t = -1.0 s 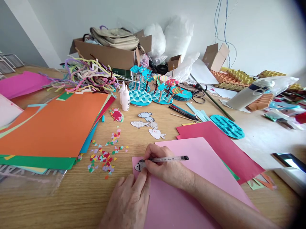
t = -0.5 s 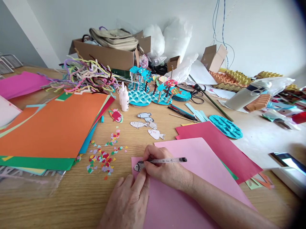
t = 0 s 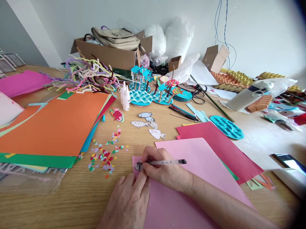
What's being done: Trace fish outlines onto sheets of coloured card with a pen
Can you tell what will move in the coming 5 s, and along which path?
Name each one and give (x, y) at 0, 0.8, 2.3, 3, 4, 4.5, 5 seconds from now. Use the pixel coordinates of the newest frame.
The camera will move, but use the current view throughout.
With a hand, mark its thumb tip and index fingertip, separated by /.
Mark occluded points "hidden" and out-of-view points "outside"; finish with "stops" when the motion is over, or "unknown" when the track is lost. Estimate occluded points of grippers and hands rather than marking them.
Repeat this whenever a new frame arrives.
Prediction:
clear ballpoint pen with black ends: (163, 162) (160, 162) (171, 175) (187, 131) (176, 181) (166, 188) (164, 189)
white paper fish template: (140, 167) (139, 166) (150, 164) (162, 125) (153, 118) stops
left hand: (138, 189)/(149, 176) (138, 189)/(149, 182) (138, 167)/(146, 166) (139, 139)/(145, 130) (131, 191)/(142, 192) (130, 188)/(143, 190) (127, 187)/(144, 186)
right hand: (146, 166)/(146, 167) (145, 167)/(143, 168) (163, 166)/(155, 162) (174, 126)/(175, 119) (161, 176)/(157, 175) (153, 179)/(148, 178) (152, 177)/(146, 177)

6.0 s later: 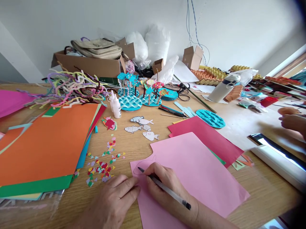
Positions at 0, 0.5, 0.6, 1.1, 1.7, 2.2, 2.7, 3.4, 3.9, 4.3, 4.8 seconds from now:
right hand: (152, 178)/(147, 179) (155, 181)/(152, 182) (155, 178)/(150, 180) (152, 177)/(146, 178) (155, 180)/(151, 182) (153, 178)/(148, 179) (152, 176)/(147, 178) (154, 178)/(150, 180) (151, 176)/(146, 177) (155, 180)/(152, 181) (155, 181)/(153, 184)

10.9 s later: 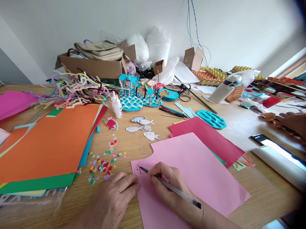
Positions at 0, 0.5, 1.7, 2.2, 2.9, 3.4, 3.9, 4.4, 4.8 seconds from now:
clear ballpoint pen with black ends: (169, 186) (215, 211) (190, 154) (198, 149) (193, 147) (196, 147) (186, 197) (184, 207) (177, 191)
striped white paper fish template: (133, 129) (133, 129) (133, 129) (134, 129) (136, 128) (151, 155) (159, 189) (156, 195) (154, 185)
left hand: (124, 192)/(143, 186) (121, 191)/(143, 187) (134, 133)/(134, 127) unknown
right hand: (156, 178)/(152, 179) (188, 191)/(189, 200) (182, 142)/(174, 144) (189, 139)/(182, 141) (185, 140)/(179, 142) (184, 143)/(181, 138) (171, 189)/(163, 181) (171, 194)/(162, 192) (171, 180)/(161, 181)

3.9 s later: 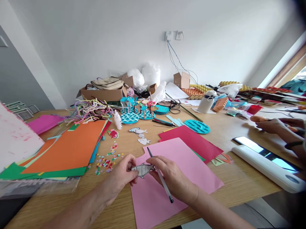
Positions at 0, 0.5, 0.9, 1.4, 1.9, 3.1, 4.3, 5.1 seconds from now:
clear ballpoint pen with black ends: (160, 174) (159, 182) (159, 176) (156, 177) (163, 173) (157, 176) (168, 159) (158, 170)
striped white paper fish template: (142, 170) (142, 177) (143, 173) (142, 175) (144, 174) (143, 174) (144, 173) (141, 176)
left hand: (140, 172)/(136, 167) (139, 178)/(135, 174) (120, 183)/(131, 186) (126, 183)/(141, 183) (130, 183)/(142, 182) (129, 185)/(142, 181) (138, 174)/(144, 182) (140, 174)/(143, 180)
right hand: (151, 171)/(145, 164) (152, 175)/(145, 173) (155, 169)/(147, 170) (152, 170)/(145, 171) (159, 167)/(152, 166) (155, 168)/(147, 170) (156, 162)/(154, 162) (150, 179)/(147, 180)

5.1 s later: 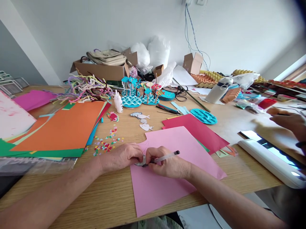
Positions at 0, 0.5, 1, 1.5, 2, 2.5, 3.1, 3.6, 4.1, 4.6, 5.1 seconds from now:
clear ballpoint pen with black ends: (162, 158) (161, 159) (158, 162) (156, 164) (155, 165) (155, 163) (161, 157) (159, 159) (154, 161) stops
left hand: (141, 160)/(144, 167) (140, 160)/(143, 167) (139, 160)/(143, 167) (136, 159)/(138, 166) (135, 158)/(137, 165) (137, 156)/(138, 161) (140, 155)/(142, 160) (141, 155)/(142, 161) (137, 156)/(138, 162) (136, 155)/(137, 159) (120, 150)/(130, 154)
right hand: (152, 166)/(149, 168) (152, 166)/(148, 167) (149, 168)/(145, 168) (145, 167)/(143, 169) (142, 166)/(141, 167) (141, 164)/(139, 164) (152, 164)/(149, 165) (150, 165)/(147, 167) (143, 166)/(140, 166) (140, 162)/(138, 163) (141, 162)/(138, 162)

